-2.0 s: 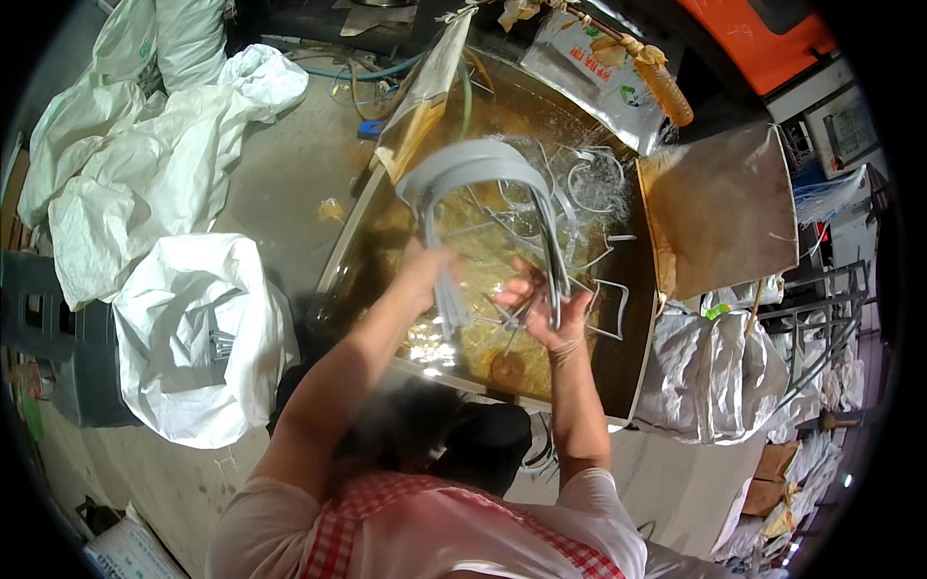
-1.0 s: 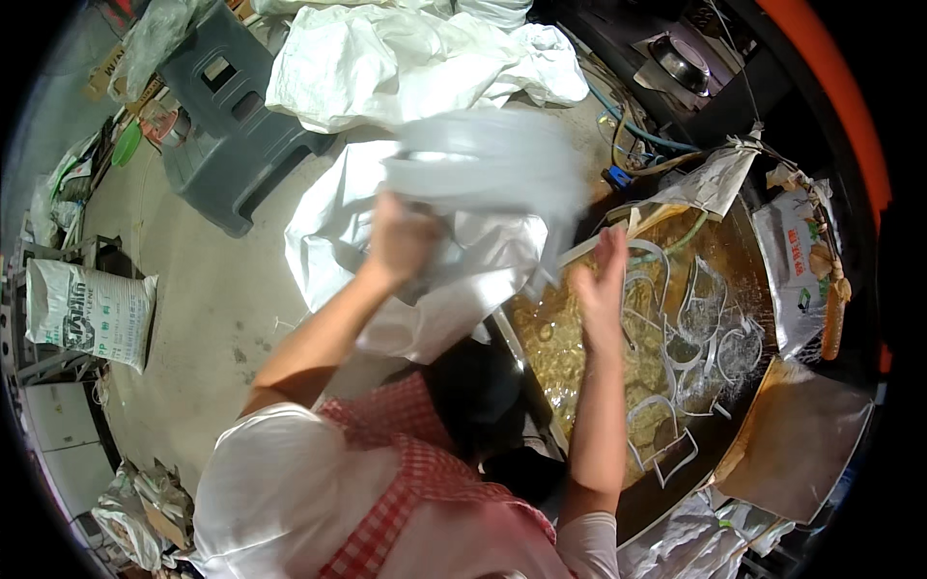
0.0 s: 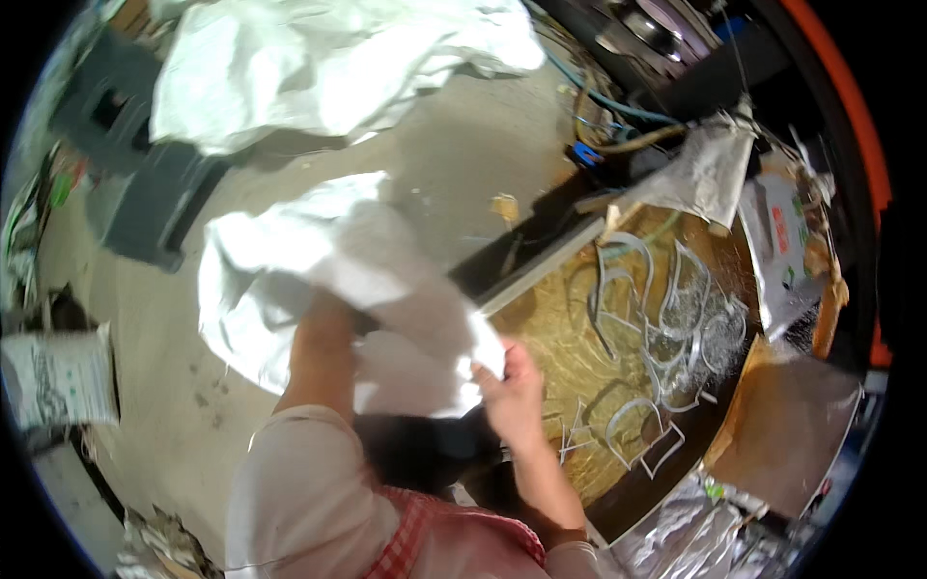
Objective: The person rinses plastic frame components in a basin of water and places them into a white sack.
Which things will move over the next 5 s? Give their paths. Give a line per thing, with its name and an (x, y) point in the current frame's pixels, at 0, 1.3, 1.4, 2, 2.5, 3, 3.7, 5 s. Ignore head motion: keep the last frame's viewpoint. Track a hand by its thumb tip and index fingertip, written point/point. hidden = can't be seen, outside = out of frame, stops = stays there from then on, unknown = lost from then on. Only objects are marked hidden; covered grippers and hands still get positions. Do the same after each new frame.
bundle of gray plastic frames: hidden (586, 387) (587, 385) (584, 383) (624, 379) (656, 364) (640, 382) (642, 420)
left hand: (340, 259)/(332, 255) (558, 419)/(571, 399) (575, 404)/(589, 389) (572, 365)/(586, 357) (605, 389)/(603, 371) (614, 374)/(610, 372) (603, 386)/(599, 379) (618, 433)/(633, 416)
right hand: (474, 364)/(478, 341) (586, 426)/(581, 417) (602, 360)/(598, 352) (613, 322)/(610, 321) (669, 403)/(651, 395) (658, 429)/(623, 391) (668, 429)/(669, 418) (669, 439)/(666, 429)

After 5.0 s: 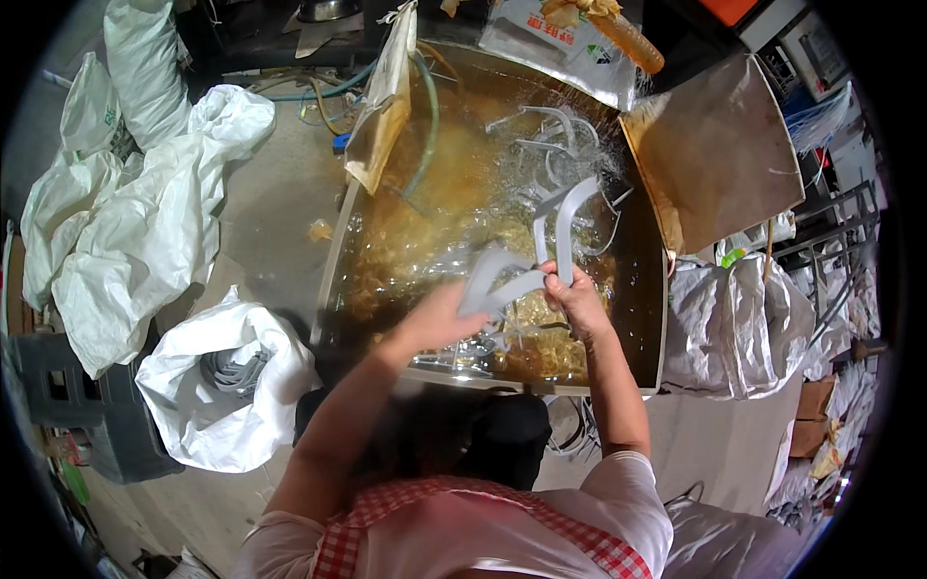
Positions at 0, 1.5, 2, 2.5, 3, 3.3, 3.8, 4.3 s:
bundle of gray plastic frames: (500, 282) (469, 276) (488, 192) (437, 174) (439, 185) (459, 197) (500, 231) (169, 371)
gray plastic runner scrap: hidden hidden (537, 305) (502, 255) (499, 282) (708, 329) hidden hidden
left hand: (478, 310)/(484, 286) (417, 236)/(422, 227) (462, 257)/(430, 225) (439, 264)/(440, 252) (411, 263)/(401, 236) (422, 272)/(412, 238) (432, 302)/(392, 236) (169, 399)/(149, 381)
right hand: (550, 274)/(545, 268) (494, 249)/(487, 229) (517, 241)/(514, 230) (568, 267)/(507, 238) (512, 308)/(519, 305) (730, 308)/(730, 309) (511, 287)/(522, 249) (223, 394)/(207, 336)

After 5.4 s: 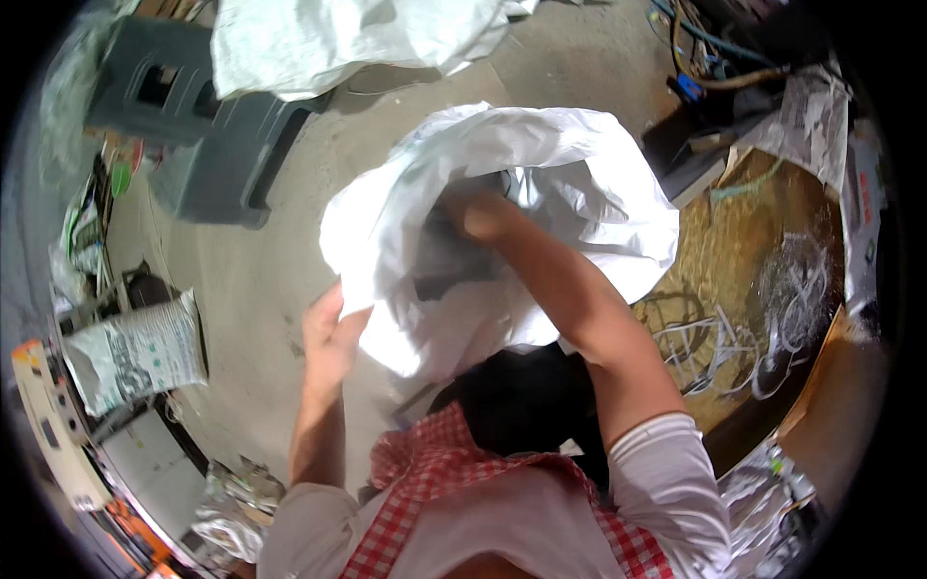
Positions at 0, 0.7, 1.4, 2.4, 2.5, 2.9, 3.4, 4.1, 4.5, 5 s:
white woven sack: (485, 239) (464, 230) (447, 159) (603, 213) stops
gray U-shaped plastic frame: hidden hidden (723, 409) (682, 359) (678, 344) (699, 319) (703, 306) (718, 253) (743, 310) (682, 263)
left hand: (362, 304)/(368, 278) (330, 289)/(326, 268) (219, 188)/(234, 148) (667, 430)/(683, 404) (657, 428)/(669, 404) (670, 381)/(680, 372) (680, 339)/(676, 332) (718, 316)/(713, 308) (733, 370)/(726, 370) (710, 358)/(710, 346)
right hand: (461, 210)/(455, 195) (430, 248)/(427, 228) (663, 171)/(687, 145) (653, 377)/(664, 363) (649, 360)/(662, 347) (684, 348)/(681, 346) (701, 380)/(682, 359) (719, 402)/(712, 397) (730, 385)/(724, 377) (722, 393)/(718, 384)

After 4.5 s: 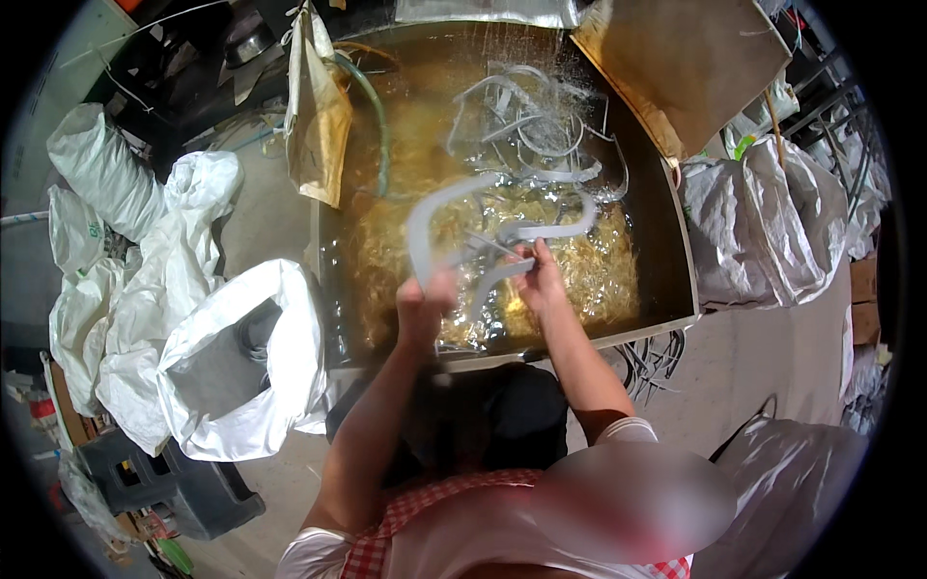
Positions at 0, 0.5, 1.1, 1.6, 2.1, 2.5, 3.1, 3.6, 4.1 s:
gray U-shaped plastic frame: (442, 217) (386, 265) (418, 242) (386, 245) stops
gray U-shaped plastic frame: (550, 224) (564, 231) (463, 308) hidden hidden hidden hidden hidden hidden
bundle of gray plastic frames: hidden hidden hidden hidden (513, 198) (484, 220) (445, 249) hidden hidden
left hand: (439, 276)/(445, 280) (433, 291)/(424, 286) (449, 299)/(452, 284) (387, 280)/(380, 279) (423, 290)/(397, 265) (480, 270)/(468, 244) (456, 269)/(445, 253) (481, 317)/(504, 295) (479, 337)/(481, 302)
right hand: (543, 239)/(530, 246) (566, 243)/(558, 243) (470, 320)/(468, 290) (558, 188)/(552, 171) (522, 220)/(533, 210) (495, 234)/(489, 238) (617, 204)/(618, 180) (638, 224)/(640, 208) (523, 172)/(529, 184)

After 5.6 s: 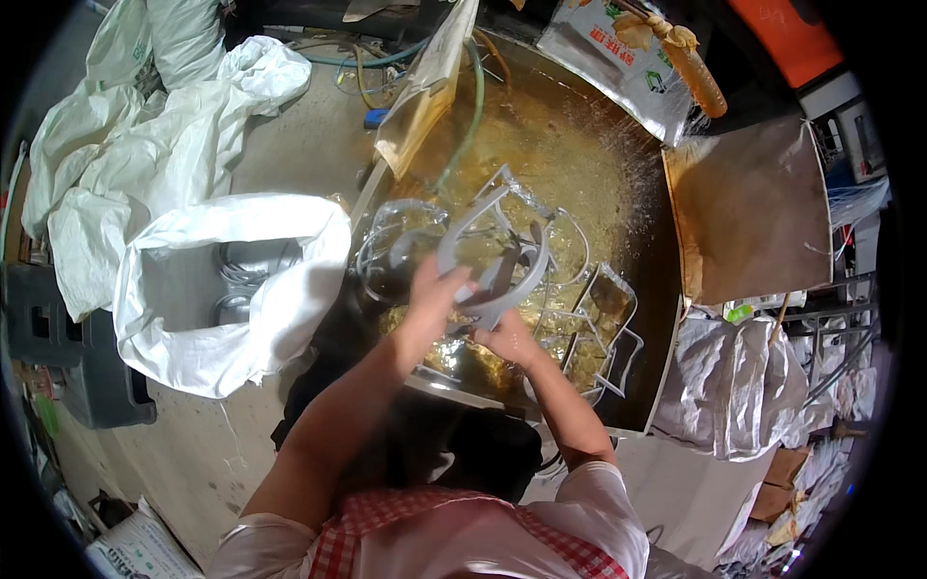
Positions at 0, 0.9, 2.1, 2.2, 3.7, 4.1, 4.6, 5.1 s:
bundle of gray plastic frames: (495, 268) (473, 268) (465, 274) (468, 273) (523, 249) (509, 263) (584, 255) (543, 264)
left hand: (468, 267)/(464, 253) (454, 267)/(440, 238) (446, 266)/(437, 243) (446, 267)/(438, 245) (485, 263)/(496, 264) (506, 296)/(507, 267) (521, 305)/(511, 273) (517, 318)/(524, 271)
right hand: (472, 333)/(470, 294) (620, 365)/(627, 370) (536, 261)/(540, 272) (541, 262)/(549, 272) (501, 309)/(509, 297) (504, 339)/(509, 335) (556, 294)/(567, 294) (530, 317)/(544, 290)

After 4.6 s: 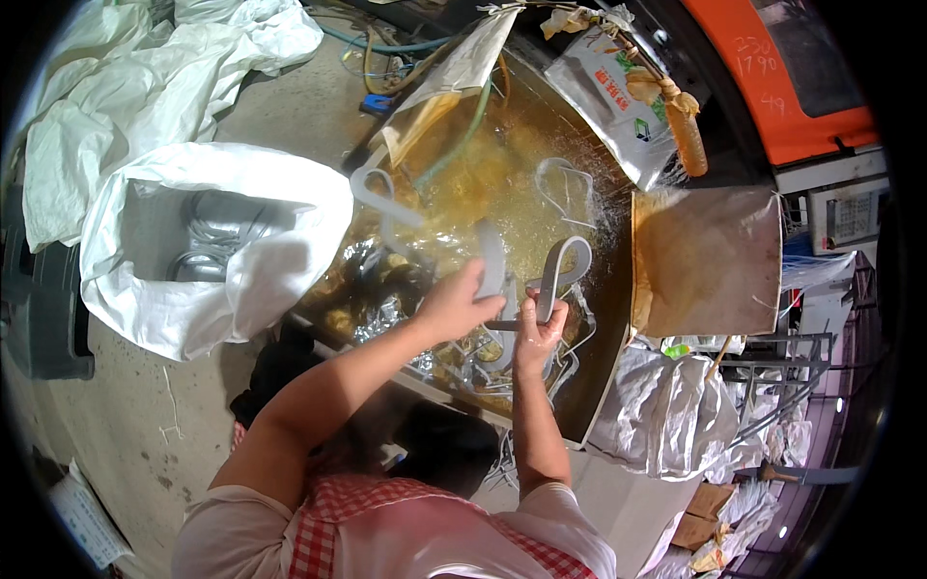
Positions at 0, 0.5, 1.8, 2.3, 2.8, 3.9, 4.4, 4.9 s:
bundle of gray plastic frames: (559, 271) (524, 272) (461, 163) (469, 247) (437, 268) (425, 236) (459, 242) (492, 286)
left hand: (501, 306)/(494, 275) (493, 317)/(505, 276) (419, 238)/(417, 236) (460, 282)/(441, 275) (446, 231)/(471, 247) (463, 240)/(462, 237) (485, 295)/(494, 272) (482, 258)/(476, 230)
right hand: (528, 302)/(538, 303) (504, 318)/(519, 296) (511, 284)/(473, 277) (557, 284)/(574, 279) (435, 347)/(435, 324) (550, 304)/(544, 314) (527, 295)/(541, 276) (513, 249)/(510, 232)

